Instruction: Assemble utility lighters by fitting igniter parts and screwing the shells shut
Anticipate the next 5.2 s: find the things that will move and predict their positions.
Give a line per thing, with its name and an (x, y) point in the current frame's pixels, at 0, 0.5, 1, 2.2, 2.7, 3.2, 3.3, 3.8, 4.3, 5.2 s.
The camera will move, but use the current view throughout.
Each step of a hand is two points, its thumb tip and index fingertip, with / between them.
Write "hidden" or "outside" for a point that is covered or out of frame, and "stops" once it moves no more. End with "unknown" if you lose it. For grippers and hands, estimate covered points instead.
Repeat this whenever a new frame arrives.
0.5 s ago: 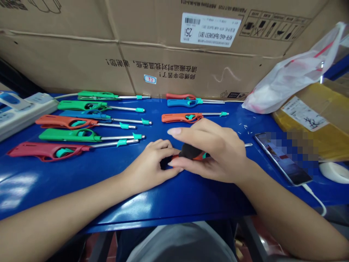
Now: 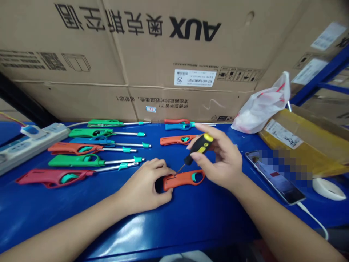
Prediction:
black and yellow screwdriver: (196, 149) (214, 139) (223, 134) (204, 147) (207, 149) (205, 155) (203, 154) (208, 151) stops
orange utility lighter: (185, 178) (187, 177) (163, 144) (180, 133) stops
orange lighter shell half: (179, 140) (179, 140) (179, 140) (185, 142) (186, 178) (182, 163) (181, 165) (179, 152) (186, 207) (186, 207)
orange lighter shell half: hidden hidden hidden hidden hidden (185, 182) (185, 182) (184, 182) (183, 169) (185, 170)
metal nozzle tube with wires: (208, 136) (208, 136) (208, 136) hidden (209, 169) (223, 177) (223, 177) (207, 175) hidden hidden
teal trigger with igniter: (185, 139) (185, 139) (185, 139) (189, 142) (193, 179) (196, 181) (196, 181) (195, 180) (194, 168) (192, 177)
clear gas cartridge: hidden hidden hidden hidden hidden (173, 181) (173, 181) (173, 181) (175, 168) (174, 170)
left hand: (168, 189)/(177, 179) (176, 182)/(182, 175) (151, 144)/(155, 139) (181, 146)/(181, 141) (178, 182)/(183, 174) (176, 167)/(180, 162) (173, 165)/(178, 161) (167, 154)/(169, 160) (176, 179)/(176, 182) (180, 172)/(182, 167)
right hand: (192, 155)/(195, 127) (194, 155)/(181, 143) (218, 135)/(215, 134) (200, 151)/(198, 145) (201, 153)/(197, 150) (200, 154)/(200, 159) (199, 159)/(201, 161) (200, 180)/(195, 177) (199, 165)/(198, 167) (198, 180)/(189, 175)

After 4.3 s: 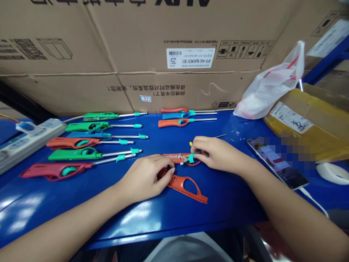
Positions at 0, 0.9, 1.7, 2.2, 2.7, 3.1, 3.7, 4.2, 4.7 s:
orange lighter shell half: (187, 187) (187, 187) (187, 187) (187, 187) (187, 187) (187, 187) (187, 187) (177, 186) (180, 172)
orange lighter shell half: (180, 159) (182, 160) (181, 161) (181, 160) (182, 161) (181, 154) (180, 142) stops
metal nozzle tube with wires: hidden hidden hidden hidden hidden hidden hidden (205, 162) (214, 161)
teal trigger with igniter: (191, 158) (188, 167) (193, 171) (193, 171) (193, 171) (193, 171) (193, 171) (191, 166) (191, 160)
clear gas cartridge: (172, 159) (170, 160) (171, 164) (172, 165) (169, 168) (169, 167) (165, 158) (169, 157) (172, 157)
left hand: (172, 170)/(172, 172) (175, 162)/(178, 157) (176, 167)/(181, 163) (176, 169)/(182, 165) (174, 171)/(178, 167) (174, 170)/(180, 160) (172, 161)/(175, 156) (172, 165)/(177, 159) (177, 181)/(177, 169)
right hand: (196, 155)/(195, 156) (194, 169)/(185, 164) (184, 163)/(190, 169) (184, 165)/(189, 170) (190, 164)/(192, 167) (195, 152)/(191, 155) (194, 159)/(193, 155) (195, 165)/(196, 164) (200, 156)/(198, 160)

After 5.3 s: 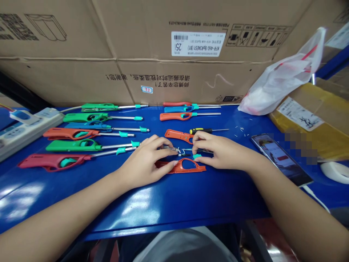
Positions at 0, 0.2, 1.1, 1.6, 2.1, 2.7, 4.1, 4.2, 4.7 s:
orange lighter shell half: (183, 167) (183, 167) (182, 163) (180, 160) stops
metal nozzle tube with wires: (206, 154) (206, 154) (207, 150) (214, 157) (215, 153) (215, 158) stops
teal trigger with igniter: (196, 156) (199, 150) (199, 145) stops
left hand: (176, 161)/(180, 154) (175, 161)/(180, 155) (177, 169)/(176, 162) (176, 165)/(174, 159) (176, 165)/(176, 159) stops
right hand: (197, 158)/(195, 157) (200, 151)/(199, 148) (204, 152)/(203, 152) (208, 160)/(205, 162) (206, 156)/(199, 159) (207, 160)/(203, 167) (203, 159)/(200, 166) (203, 159)/(200, 166) (203, 159)/(207, 166)

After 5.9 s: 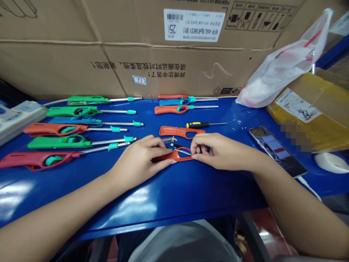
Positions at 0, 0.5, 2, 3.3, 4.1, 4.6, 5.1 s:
orange lighter shell half: (174, 155) (173, 155) (178, 157) (179, 158) (178, 161) stops
metal nozzle tube with wires: (206, 155) (186, 160) (218, 160) (209, 163) (203, 163) stops
teal trigger with igniter: hidden hidden (199, 138) (190, 154) (188, 157) stops
left hand: (174, 160)/(174, 154) (174, 160)/(174, 154) (171, 155)/(176, 151) (173, 157)/(177, 154) (175, 159)/(179, 157) (175, 159)/(181, 159) (181, 176)/(185, 157)
right hand: (198, 156)/(195, 158) (189, 153)/(187, 155) (207, 141)/(207, 136) (188, 153)/(182, 155) (185, 158)/(184, 155) (184, 159)/(184, 155) (186, 158)/(187, 157)

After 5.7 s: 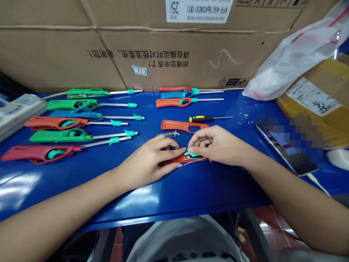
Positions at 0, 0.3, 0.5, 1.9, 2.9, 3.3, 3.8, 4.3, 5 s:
orange lighter shell half: (179, 159) (179, 159) (179, 159) (179, 158) (174, 158) (174, 155) stops
metal nozzle tube with wires: (207, 159) (207, 159) (207, 160) (207, 159) (211, 146) (210, 147) (210, 148) (206, 148) (206, 151)
teal trigger with igniter: (192, 154) (192, 154) (192, 154) (190, 154) (182, 157) (182, 156) (182, 154) (179, 150) (179, 151)
left hand: (179, 164)/(188, 153) (179, 164)/(188, 152) (180, 164)/(188, 152) (178, 163)/(186, 154) (177, 166)/(187, 154) (181, 159)/(186, 156) (180, 158)/(184, 151) (174, 150)/(180, 143) (174, 157)/(175, 156)
right hand: (189, 153)/(191, 152) (190, 152)/(192, 152) (191, 152)/(192, 152) (193, 152)/(196, 153) (189, 158)/(193, 153) (187, 159)/(187, 156) (188, 156)/(181, 152) (193, 153)/(189, 149) (195, 154)/(193, 155)

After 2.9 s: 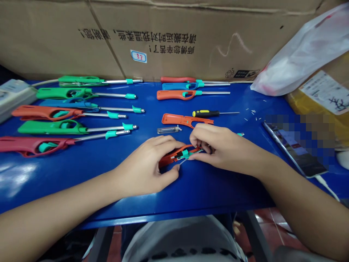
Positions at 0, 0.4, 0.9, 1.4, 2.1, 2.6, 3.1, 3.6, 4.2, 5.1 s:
metal nozzle tube with wires: (215, 143) (215, 144) (214, 145) (210, 145) (209, 148) (209, 147) (209, 149) (209, 149) (212, 147) (212, 146)
teal trigger with igniter: (185, 154) (185, 153) (184, 151) (181, 147) (181, 147) (181, 147) (182, 148) (181, 149) (180, 150) (178, 147)
left hand: (179, 164)/(190, 152) (184, 157)/(189, 153) (182, 155)/(187, 148) (177, 146)/(183, 139) (176, 154)/(177, 153) (175, 156)/(178, 153) (172, 151)/(183, 149) (173, 154)/(181, 151) (173, 153)/(182, 150) (174, 158)/(171, 160)
right hand: (191, 156)/(197, 150) (190, 156)/(190, 154) (191, 153)/(183, 148) (197, 150)/(192, 145) (198, 152)/(196, 153) (197, 153)/(194, 152) (194, 152)/(194, 156) (193, 158)/(190, 158) (187, 148)/(185, 151) (186, 148)/(187, 150)

